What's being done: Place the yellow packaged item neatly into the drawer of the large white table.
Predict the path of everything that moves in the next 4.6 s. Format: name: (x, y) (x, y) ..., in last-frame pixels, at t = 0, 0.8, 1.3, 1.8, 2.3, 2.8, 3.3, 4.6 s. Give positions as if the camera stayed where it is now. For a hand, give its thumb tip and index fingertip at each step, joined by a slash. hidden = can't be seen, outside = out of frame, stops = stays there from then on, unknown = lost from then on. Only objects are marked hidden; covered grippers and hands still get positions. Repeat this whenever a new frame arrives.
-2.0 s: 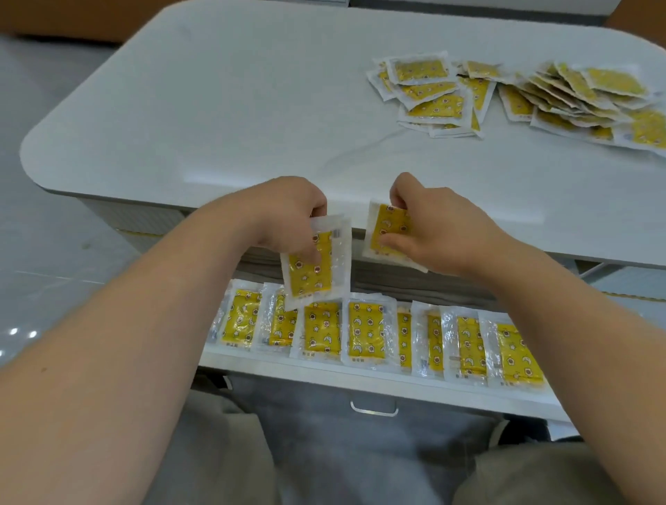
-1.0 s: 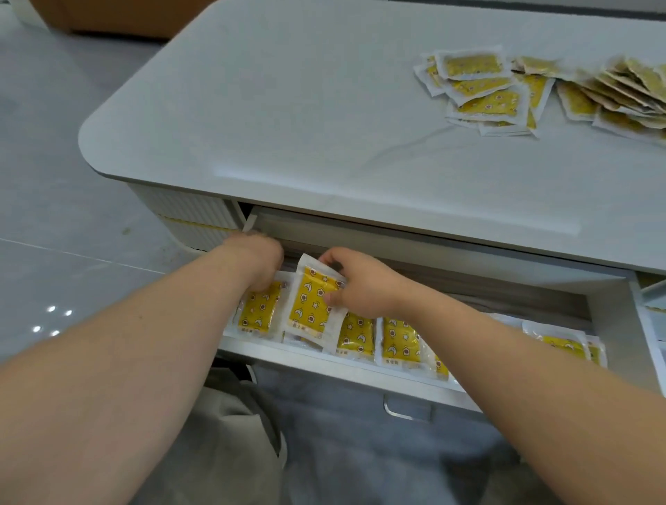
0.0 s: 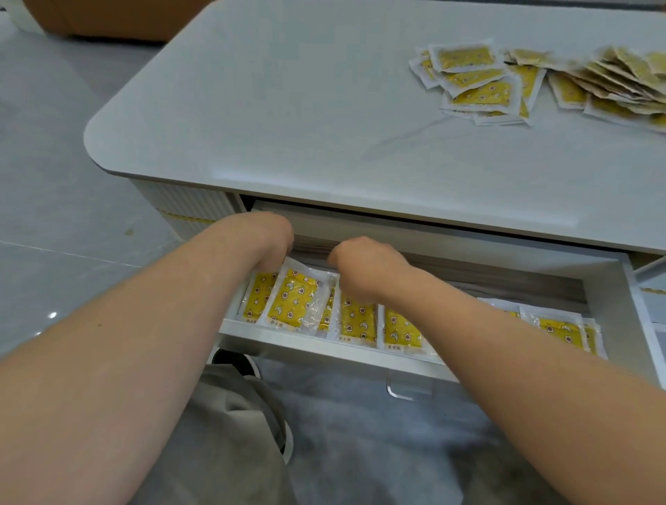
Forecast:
yellow packet: (293, 299) (303, 301) (302, 301) (304, 296) (283, 292) (297, 303) (264, 294) (264, 294)
left hand: (262, 254)/(281, 249) (291, 289)/(284, 268) (293, 284)/(287, 275) (300, 269)/(301, 261) (273, 270)/(283, 253) (286, 309)/(306, 259) (421, 163)/(409, 170) (432, 170)/(418, 169)
right hand: (358, 273)/(340, 273) (386, 264)/(362, 261) (382, 257)/(358, 250) (378, 256)/(359, 252) (379, 256)/(366, 256) (378, 252)/(358, 245) (494, 164)/(471, 160) (508, 139)/(527, 133)

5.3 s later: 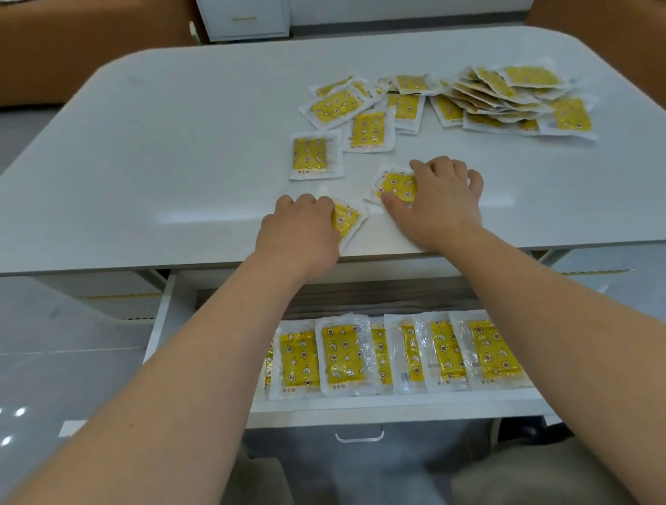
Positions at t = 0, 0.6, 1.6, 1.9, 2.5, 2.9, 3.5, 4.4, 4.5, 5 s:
yellow packet: (341, 221) (332, 243) (318, 267) (246, 349) (234, 361) (228, 361) stops
yellow packet: (398, 187) (399, 187) (381, 201) (338, 259) (281, 348) (277, 356) stops
yellow packet: hidden hidden (427, 217) (427, 217) (427, 217) (427, 217) (419, 207) (401, 225) (398, 222) (359, 226)
yellow packet: (311, 155) (311, 155) (311, 155) (311, 155) (311, 155) (311, 155) (311, 155) (299, 180) (303, 190) (288, 235)
left hand: (335, 227)/(327, 209) (347, 246)/(319, 218) (322, 248)/(316, 239) (247, 327)/(258, 318) (238, 349)/(235, 319) (217, 321)/(206, 314) (325, 191)/(306, 169) (319, 204)/(293, 201) (309, 206)/(291, 200) (290, 233)/(273, 199)
right hand: (388, 189)/(416, 164) (379, 193)/(408, 168) (374, 195)/(380, 167) (334, 252)/(318, 225) (276, 340)/(264, 315) (269, 336)/(273, 301) (415, 188)/(440, 176) (401, 209)/(416, 181) (401, 210)/(414, 179) (365, 226)/(374, 217)

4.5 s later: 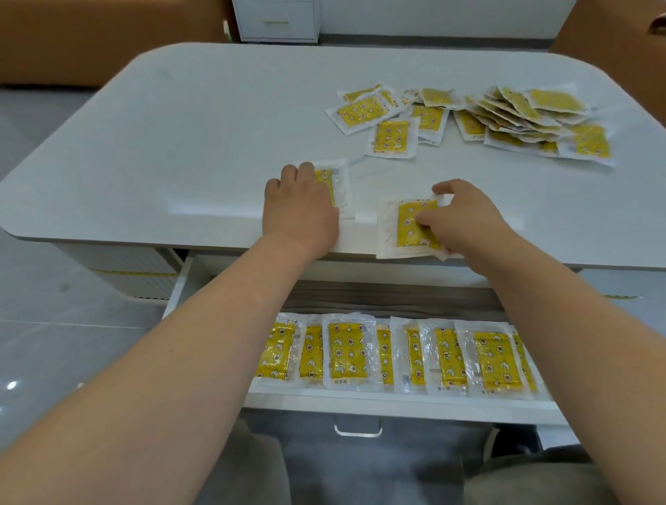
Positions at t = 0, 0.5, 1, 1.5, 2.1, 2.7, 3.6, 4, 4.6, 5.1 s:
yellow packet: (416, 225) (381, 224) (338, 228) (270, 294) (239, 343) (249, 354) stops
yellow packet: (325, 187) (307, 229) (269, 272) (200, 339) (192, 346) (184, 345) hidden hidden hidden hidden
yellow packet: (392, 136) (392, 136) (392, 136) (392, 136) (392, 136) (392, 136) (399, 125) (394, 136) (378, 230) (360, 237)
yellow packet: hidden hidden hidden hidden hidden hidden hidden (553, 135) (496, 161) (496, 161)
left hand: (331, 202)/(313, 196) (310, 226)/(296, 193) (271, 262)/(268, 248) (199, 321)/(215, 300) (187, 323)/(209, 302) (285, 285)/(273, 280) (429, 156)/(404, 132) (421, 166)/(402, 162) (372, 219)/(379, 223) (366, 242)/(356, 210)
right hand: (419, 215)/(434, 187) (383, 227)/(393, 219) (340, 227)/(353, 216) (283, 293)/(289, 269) (262, 343)/(259, 308) (331, 255)/(312, 267) (491, 137)/(526, 108) (488, 163)/(506, 158) (464, 201)/(476, 192) (442, 221)/(488, 196)

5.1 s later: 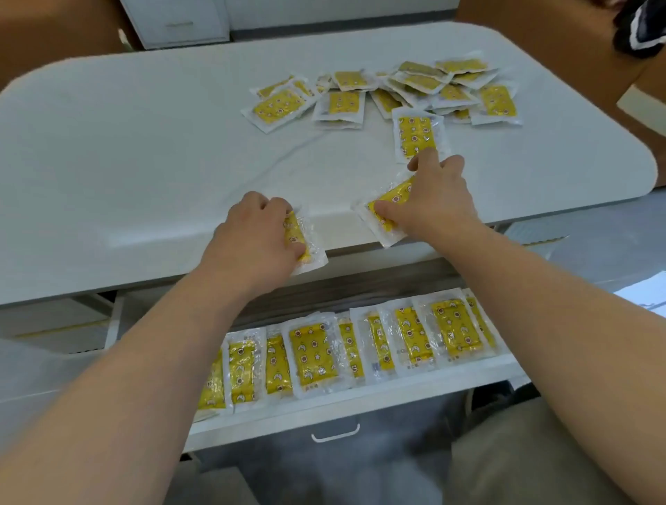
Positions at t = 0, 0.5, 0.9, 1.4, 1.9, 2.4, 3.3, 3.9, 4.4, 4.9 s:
yellow packet: (297, 237) (282, 257) (269, 332) (251, 368) (257, 371) (258, 365) stops
yellow packet: (393, 206) (357, 297) (358, 348) (353, 351) stops
yellow packet: (417, 135) (417, 135) (417, 135) (417, 135) (417, 135) (417, 135) (416, 161) (399, 169) (382, 204) (403, 271)
yellow packet: (278, 106) (278, 106) (278, 106) (278, 106) (278, 106) (278, 106) (279, 145) (299, 217) (285, 221) (333, 324)
left hand: (302, 242)/(287, 210) (286, 253)/(275, 244) (274, 318)/(277, 315) (253, 358)/(257, 328) (266, 355)/(255, 308) (293, 199)/(282, 209) (315, 178)/(278, 179) (287, 223)/(281, 209) (289, 226)/(270, 180) (339, 302)/(335, 276)
right hand: (375, 204)/(414, 171) (363, 275)/(348, 268) (365, 328)/(348, 329) (344, 313)/(343, 306) (341, 284)/(334, 288) (404, 173)/(401, 162) (399, 164)/(412, 177) (399, 181)/(418, 161) (360, 219)/(387, 162) (400, 265)/(383, 239)

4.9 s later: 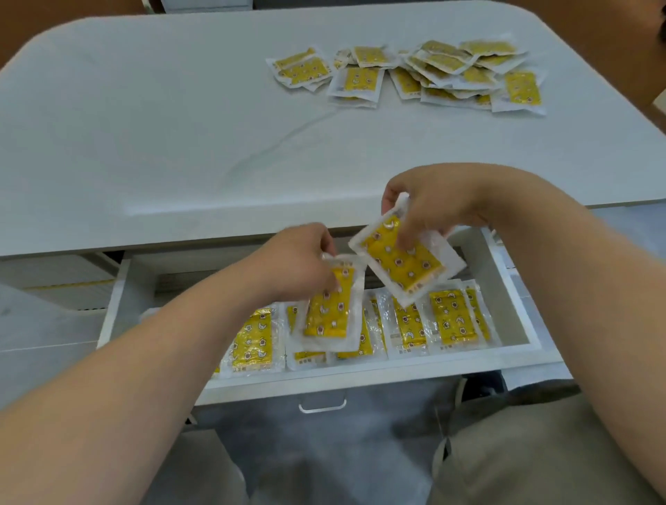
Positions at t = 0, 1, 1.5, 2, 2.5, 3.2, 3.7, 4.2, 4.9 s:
yellow packet: (404, 255) (421, 314) (409, 321) stops
yellow packet: (330, 302) (378, 325) stops
yellow packet: hidden hidden hidden hidden (300, 56) (274, 114) (238, 168) (263, 198) (254, 198)
yellow packet: hidden hidden hidden hidden hidden hidden hidden (387, 146) (369, 188)
yellow packet: hidden hidden hidden hidden hidden (341, 136) (323, 177) stops
yellow packet: hidden hidden hidden hidden hidden (344, 100) (314, 136) stops
pile of yellow packets: (447, 73) (447, 73) (447, 73) (447, 73) (444, 75) (425, 110) (410, 116) stops
left hand: (336, 280)/(335, 254) (376, 315)/(378, 279) (371, 269)/(368, 265) (332, 139)/(322, 125) (364, 72)/(330, 55) (345, 135)/(321, 114) (312, 167)/(285, 150) (262, 200)/(260, 186) (269, 202)/(241, 176)
right hand: (401, 248)/(386, 221) (434, 305)/(416, 291) (422, 298)/(420, 280) (430, 149)/(443, 125) (399, 48)/(435, 25) (363, 121)/(387, 90) (368, 141)/(397, 106) (380, 166)/(383, 170) (358, 202)/(388, 174)

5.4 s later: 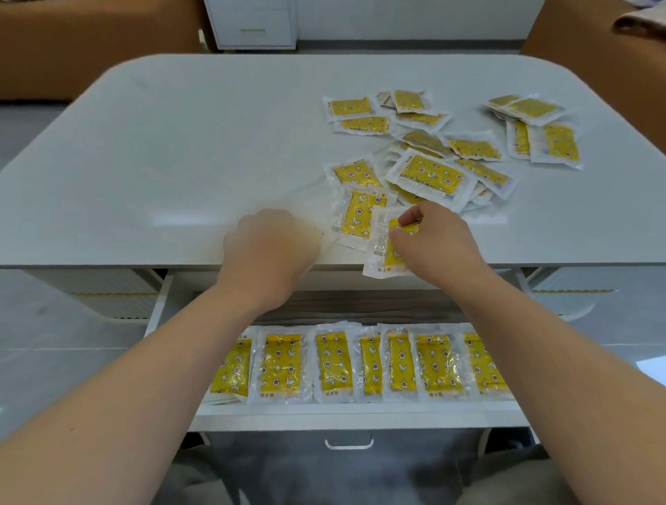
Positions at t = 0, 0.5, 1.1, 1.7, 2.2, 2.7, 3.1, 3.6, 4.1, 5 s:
yellow packet: (302, 239) (294, 252) (294, 247) (261, 312) (238, 363) (239, 369) (246, 373) stops
yellow packet: (395, 243) (392, 245) (387, 251) (343, 345) (324, 371) stops
yellow packet: (362, 214) (362, 214) (362, 214) (362, 214) (362, 214) (362, 214) (362, 214) (352, 228) (345, 242) (334, 254)
yellow packet: (431, 175) (431, 175) (431, 175) (431, 175) (431, 175) (431, 175) (417, 170) (413, 193) (409, 210) (399, 249)
left hand: (314, 243)/(290, 222) (290, 277)/(294, 219) (311, 278)/(288, 220) (262, 327)/(264, 301) (235, 358)/(240, 345) (245, 352)/(247, 319) (363, 238)/(344, 236) (356, 241)/(346, 220) (348, 244)/(331, 217) (340, 245)/(323, 236)
right hand: (396, 226)/(399, 220) (399, 241)/(394, 215) (387, 242)/(392, 206) (340, 327)/(330, 316) (328, 347)/(317, 325) (328, 311)/(322, 311) (423, 194)/(431, 175) (424, 212)/(429, 189) (416, 231)/(418, 200) (395, 245)/(404, 200)

